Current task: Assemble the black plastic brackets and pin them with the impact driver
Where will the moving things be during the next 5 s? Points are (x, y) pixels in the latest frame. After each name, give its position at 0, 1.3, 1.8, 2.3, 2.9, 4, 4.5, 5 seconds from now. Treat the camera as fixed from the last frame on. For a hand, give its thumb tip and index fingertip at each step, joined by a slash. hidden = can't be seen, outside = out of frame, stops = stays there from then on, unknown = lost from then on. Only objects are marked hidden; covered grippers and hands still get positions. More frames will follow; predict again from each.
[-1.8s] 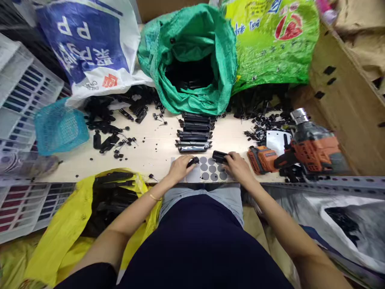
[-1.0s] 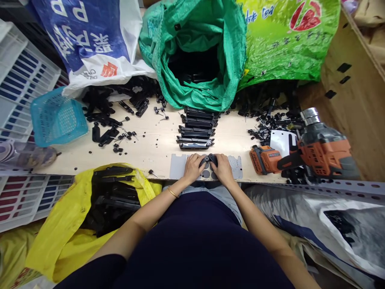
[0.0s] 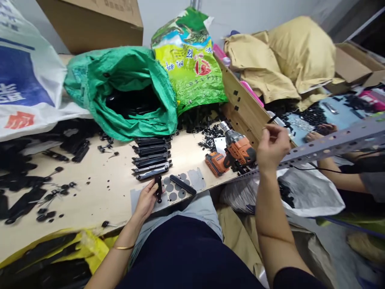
short black plastic arm with round end: (159, 188) (160, 189) (160, 188) (153, 183) (155, 188) (153, 188) (151, 186) (150, 186)
thin black plastic strip: (272, 120) hidden hidden (183, 170) (158, 185) (155, 185) stops
left hand: (159, 184)/(158, 178) (159, 183)/(163, 176) (159, 181)/(161, 176) (158, 183)/(151, 180) (147, 186)/(150, 185) (144, 185)/(149, 185) (151, 188)/(147, 186) (153, 185)/(145, 188)

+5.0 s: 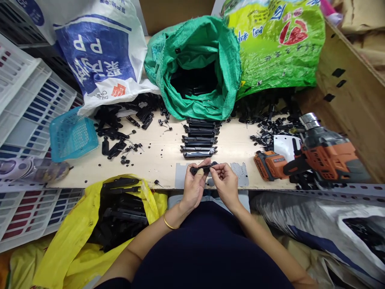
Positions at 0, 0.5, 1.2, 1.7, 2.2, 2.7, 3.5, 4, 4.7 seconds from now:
short black plastic arm with round end: (200, 169) (199, 167) (198, 167) (205, 169) (209, 166) (209, 165) hidden hidden (212, 165)
black plastic channel bar: (224, 176) (224, 176) (218, 169) (215, 168) (217, 167) stops
left hand: (205, 169)/(196, 169) (201, 165)/(194, 166) (201, 170)/(201, 163) (205, 171)/(204, 164) (209, 168)/(209, 163) (208, 167)/(208, 162) (211, 167)/(211, 162) (212, 165)/(213, 160) (213, 166)/(215, 157)
right hand: (210, 169)/(212, 169) (229, 163)/(232, 159) (219, 172)/(219, 168) (216, 171)/(214, 164) (217, 170)/(213, 162) (216, 170)/(212, 163) (217, 170)/(213, 162) (218, 170)/(213, 161) (220, 171)/(214, 160)

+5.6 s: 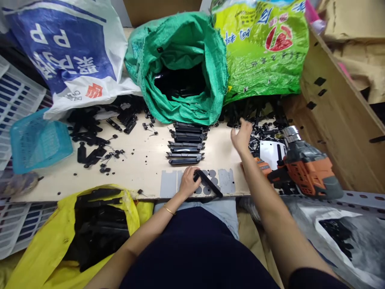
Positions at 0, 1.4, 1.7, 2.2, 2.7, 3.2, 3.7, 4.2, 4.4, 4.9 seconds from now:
short black plastic arm with round end: (196, 176) hidden hidden (200, 235) (199, 240) (193, 242) (184, 222) (168, 175) (169, 186) (169, 186)
black plastic channel bar: (209, 184) (194, 176) (197, 186) (195, 190) (196, 192) (202, 195) (199, 184) (187, 178) (188, 174) (183, 176)
black plastic arm with forked end: hidden (227, 159) (217, 160) (211, 163) (210, 163) (215, 165) (222, 167) (209, 184) stops
left hand: (198, 176)/(200, 171) (197, 180)/(197, 175) (202, 187)/(202, 186) (198, 193)/(197, 189) (196, 196)/(196, 192) (198, 200)/(197, 196) (196, 190)/(195, 184) (187, 178)/(191, 175) (190, 177)/(196, 172) (157, 136)/(160, 131)
right hand: (231, 133)/(234, 125) (218, 168)/(220, 168) (208, 170)/(204, 172) (203, 172)/(199, 177) (201, 171)/(200, 178) (204, 174)/(204, 184) (210, 168)/(207, 175) (228, 163)/(229, 164) (233, 150)/(231, 149) (237, 147)/(235, 145)

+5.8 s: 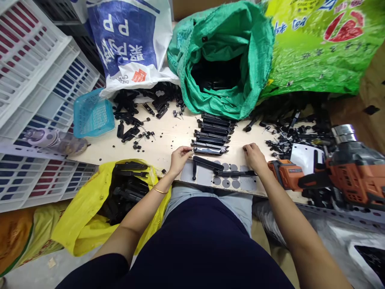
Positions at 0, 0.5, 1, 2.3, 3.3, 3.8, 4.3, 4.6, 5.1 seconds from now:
short black plastic arm with round end: (194, 169) (194, 169) (194, 169) (193, 170) (193, 165) (194, 170) (193, 170) (193, 171) (205, 201)
black plastic channel bar: (208, 164) (208, 164) (209, 166) (200, 160) (200, 164) (200, 165) (209, 168) (214, 170) (218, 178)
black plastic arm with forked end: (235, 173) (235, 173) (235, 173) (235, 173) (235, 173) (235, 173) (235, 173) (235, 173) (249, 172)
left hand: (193, 152)/(191, 149) (195, 157)/(195, 155) (197, 157)/(196, 156) (192, 170)/(189, 153) (195, 173)/(191, 158) (187, 164)/(184, 157) (194, 173)/(189, 156) (191, 167)/(194, 155) (210, 181)/(210, 178)
right hand: (245, 152)/(242, 148) (229, 162)/(230, 162) (221, 167)/(221, 168) (201, 166)/(193, 155) (202, 166)/(192, 154) (213, 175)/(205, 165) (200, 167)/(192, 156) (200, 175)/(192, 164) (243, 173)/(235, 172)

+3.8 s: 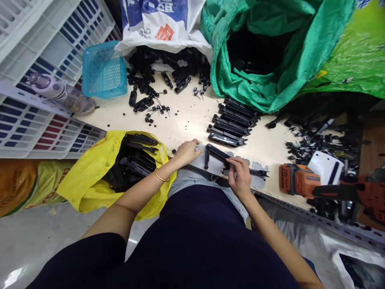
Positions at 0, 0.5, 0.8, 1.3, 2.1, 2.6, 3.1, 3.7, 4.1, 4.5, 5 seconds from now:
short black plastic arm with round end: (207, 157) (207, 158) (207, 158) (216, 190) (231, 206) (230, 205) (229, 203) (226, 203) (236, 201) hidden hidden
black plastic channel bar: (219, 154) (226, 159) (230, 162) (232, 170) (228, 181) (229, 180) (228, 177) (226, 178) (230, 176) (236, 172) (232, 157)
black plastic arm with forked end: (251, 172) (251, 172) (251, 172) (264, 171) (262, 153) (258, 153) (264, 158) (258, 152) (261, 144) (264, 144) (260, 150)
left hand: (202, 149)/(198, 142) (206, 160)/(204, 142) (206, 153)/(210, 142) (224, 171)/(224, 169) (242, 161)/(239, 178) (237, 162)/(235, 184) (237, 163)/(235, 179) (235, 160)/(235, 177) (239, 160)/(241, 169) (247, 181)/(244, 160) (236, 167)/(239, 153)
right hand: (229, 166)/(223, 154) (213, 155)/(207, 143) (213, 164)/(208, 151) (263, 171)/(252, 168) (260, 158)/(246, 165) (259, 158)/(244, 164) (259, 158)/(242, 164) (256, 154)/(242, 162) (261, 150)/(245, 160) (261, 145)/(248, 155) (275, 155)/(284, 149)

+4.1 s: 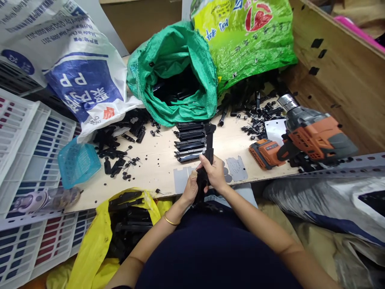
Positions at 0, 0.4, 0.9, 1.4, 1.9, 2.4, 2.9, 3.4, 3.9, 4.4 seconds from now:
black plastic channel bar: (200, 185) (202, 180) (198, 167) (214, 205) (200, 191) (202, 191) (204, 220) (183, 194) (198, 170) (204, 167)
black plastic arm with forked end: (209, 145) (215, 142) (216, 147) (222, 203) (212, 186) (213, 186) (226, 219) (199, 188) (209, 168) (211, 165)
left hand: (194, 170)/(210, 173) (206, 184)/(208, 164) (204, 174)/(202, 161) (211, 213)/(219, 190) (206, 205)/(208, 196) (208, 198)/(209, 189) (205, 233)/(208, 204) (190, 220)/(191, 182) (213, 172)/(211, 164) (210, 172)/(210, 163)
right hand: (200, 155)/(200, 166) (205, 148)/(205, 159) (216, 150)/(223, 140) (219, 211)/(230, 211) (203, 202)/(215, 208) (208, 194)/(216, 201) (218, 226)/(229, 213) (208, 196)/(203, 197) (239, 173)/(241, 177) (277, 141)/(278, 133)

